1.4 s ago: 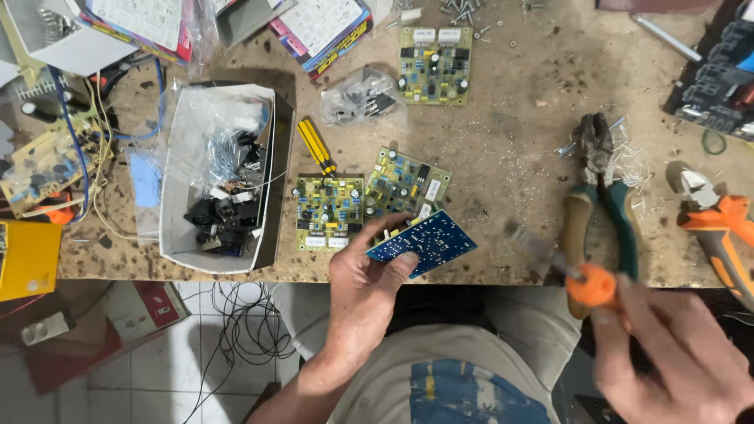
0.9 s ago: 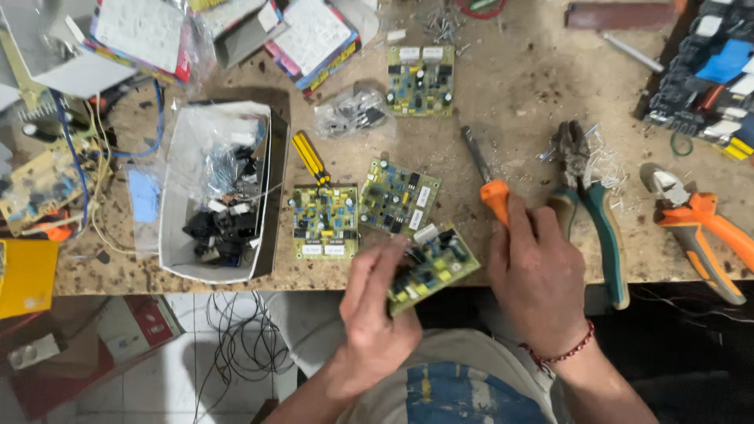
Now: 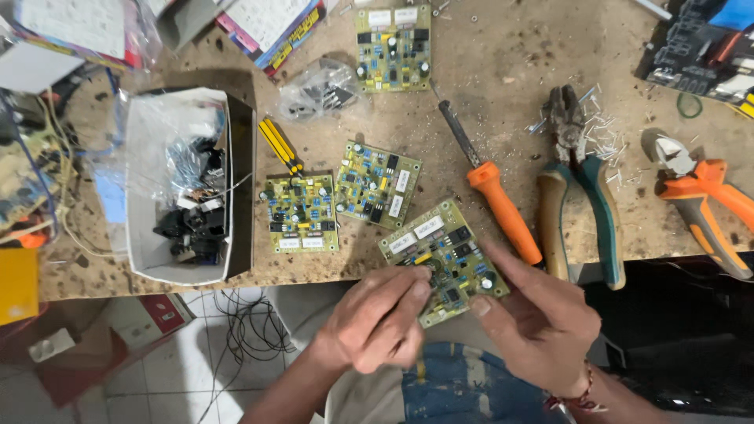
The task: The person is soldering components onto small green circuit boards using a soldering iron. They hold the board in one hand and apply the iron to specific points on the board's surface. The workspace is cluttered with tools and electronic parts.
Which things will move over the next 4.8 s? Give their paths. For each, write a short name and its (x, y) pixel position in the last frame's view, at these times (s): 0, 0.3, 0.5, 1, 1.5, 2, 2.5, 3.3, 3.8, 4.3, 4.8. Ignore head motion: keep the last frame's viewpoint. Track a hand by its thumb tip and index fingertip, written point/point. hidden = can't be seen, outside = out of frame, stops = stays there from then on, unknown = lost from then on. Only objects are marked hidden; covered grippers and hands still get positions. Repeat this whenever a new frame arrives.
small green circuit board with blue underside: (443, 263) (460, 269) (453, 285) (408, 322) (393, 326) (395, 338) (395, 347) (401, 349) (400, 343) (395, 350) (404, 315)
left hand: (401, 314)/(417, 290) (415, 312)/(430, 312) (431, 318)/(454, 321) (399, 354)/(411, 361) (386, 343)/(390, 336) (384, 358)/(387, 361) (377, 391)/(392, 383) (392, 386)/(397, 384) (389, 372)/(389, 364) (377, 386)/(360, 395) (438, 413)/(394, 333)
right hand: (474, 301)/(495, 247) (499, 278)/(497, 226) (488, 280)/(480, 227) (444, 285)/(420, 241) (431, 275)/(399, 236) (436, 276)/(398, 239) (434, 283)/(399, 246) (439, 278)/(404, 243) (439, 277)/(404, 240) (425, 285)/(391, 246) (442, 261)/(412, 227)

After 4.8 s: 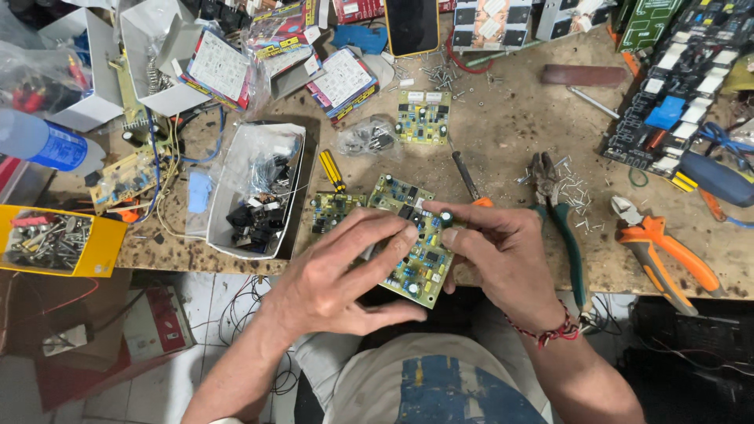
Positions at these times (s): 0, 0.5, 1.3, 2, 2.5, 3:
small green circuit board with blue underside: (415, 254) (428, 273) (443, 260) (453, 263) (462, 262) (472, 260)
left hand: (430, 314)/(410, 238) (419, 279)/(429, 270) (430, 257)/(429, 251) (436, 257)/(424, 265) (448, 262)/(442, 264) (462, 249)/(444, 275)
right hand: (442, 232)/(425, 210) (452, 251)/(432, 223) (427, 319)/(468, 215) (451, 328)/(458, 205) (461, 336)/(476, 198) (462, 336)/(489, 191)

